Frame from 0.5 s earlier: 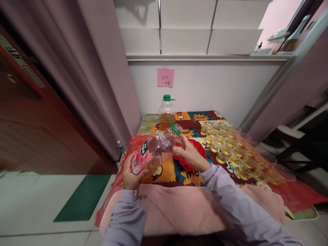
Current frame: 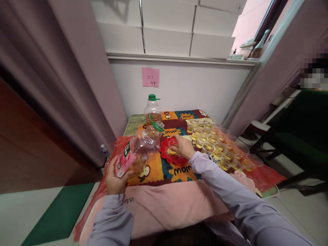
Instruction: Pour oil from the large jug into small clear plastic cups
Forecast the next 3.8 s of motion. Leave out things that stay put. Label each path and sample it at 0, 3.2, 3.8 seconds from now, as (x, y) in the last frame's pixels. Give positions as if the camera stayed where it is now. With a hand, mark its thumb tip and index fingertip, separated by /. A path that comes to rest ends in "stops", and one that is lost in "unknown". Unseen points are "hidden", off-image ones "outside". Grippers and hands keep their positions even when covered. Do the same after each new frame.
right hand: (171, 147)/(173, 138) (162, 139)/(165, 139) (178, 150)/(178, 143)

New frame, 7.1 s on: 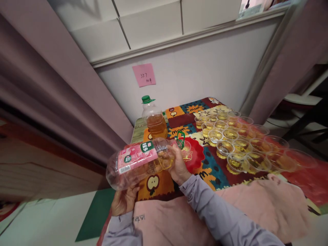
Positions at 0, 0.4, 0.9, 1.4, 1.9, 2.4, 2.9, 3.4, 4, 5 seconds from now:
left hand: (120, 186)/(125, 174) (121, 185)/(124, 173) (121, 185)/(124, 174) (121, 186)/(124, 174) (121, 185)/(124, 173) (120, 186)/(122, 172) (121, 186)/(123, 173) (122, 185)/(123, 172) (122, 185)/(125, 171) (126, 183)/(129, 175)
right hand: (173, 143)/(165, 147) (173, 142)/(164, 145) (173, 143)/(165, 146) (173, 143)/(164, 147) (172, 143)/(163, 146) (172, 143)/(162, 146) (172, 144)/(162, 146) (172, 144)/(162, 147) (173, 144)/(161, 147) (169, 140)/(167, 139)

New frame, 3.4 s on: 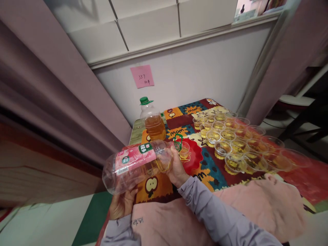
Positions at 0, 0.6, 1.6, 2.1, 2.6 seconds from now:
large clear oil jug with pink label: (139, 165) (140, 165) (146, 160) (139, 162) (131, 158)
left hand: (120, 188)/(121, 175) (120, 187)/(123, 174) (123, 185)/(127, 178) (149, 184)/(125, 172) (152, 172)/(122, 169)
right hand: (171, 145)/(160, 149) (171, 146)/(160, 148) (167, 142)/(165, 140) (131, 162)/(141, 145) (130, 152)/(137, 140)

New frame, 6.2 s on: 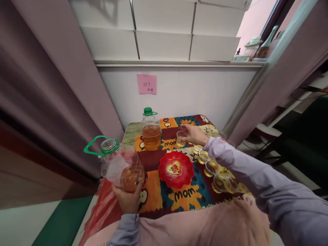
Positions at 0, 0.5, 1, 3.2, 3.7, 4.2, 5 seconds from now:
small clear plastic cup: (181, 139) (184, 134) (183, 137) (189, 146) stops
right hand: (179, 140)/(180, 127) (183, 135)/(182, 126) (181, 138)/(180, 129) (176, 217)/(171, 210) (182, 220)/(178, 222) stops

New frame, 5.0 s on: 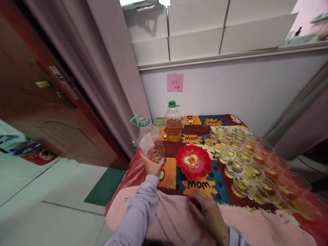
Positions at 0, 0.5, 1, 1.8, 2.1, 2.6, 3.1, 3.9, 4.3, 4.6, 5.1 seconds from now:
left hand: (163, 158)/(141, 150) (155, 159)/(134, 157) (188, 175)/(174, 148) (181, 154)/(182, 127) (182, 155)/(182, 127) (180, 154)/(181, 127) (180, 154)/(181, 127) (173, 186)/(173, 193) (171, 189)/(174, 189) (154, 164)/(133, 155) (159, 151)/(135, 141)
right hand: (191, 202)/(187, 202) (191, 200)/(187, 200) (201, 170)/(210, 143) (213, 151)/(221, 125) (212, 153)/(220, 126) (211, 152)/(219, 126) (212, 152)/(221, 127) (197, 185)/(199, 170) (197, 184)/(196, 174) (197, 185)/(196, 176) (197, 184)/(196, 172)

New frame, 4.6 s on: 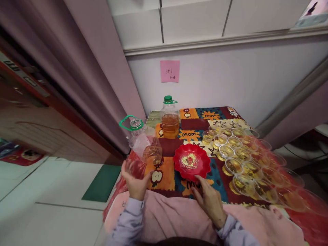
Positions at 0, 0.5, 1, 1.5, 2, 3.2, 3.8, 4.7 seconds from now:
large clear oil jug with pink label: (145, 144) (145, 143) (145, 142) (186, 140) (189, 145) (186, 146) stops
small clear plastic cup: (241, 185) (241, 185) (241, 185) (241, 185) (241, 185) (241, 185) (248, 187) (205, 116)
left hand: (150, 168)/(127, 161) (155, 153)/(128, 146) (156, 145)/(126, 141) (198, 158)/(168, 135) (195, 161)/(177, 137) (169, 162)/(148, 148) (161, 165)/(152, 156) (160, 165)/(157, 159)
right hand: (196, 186)/(195, 176) (196, 185)/(195, 173) (198, 185)/(196, 173) (196, 186)/(195, 174) (193, 188)/(190, 176) (230, 184)/(245, 173) (237, 190)/(252, 180) (197, 123)/(200, 104)

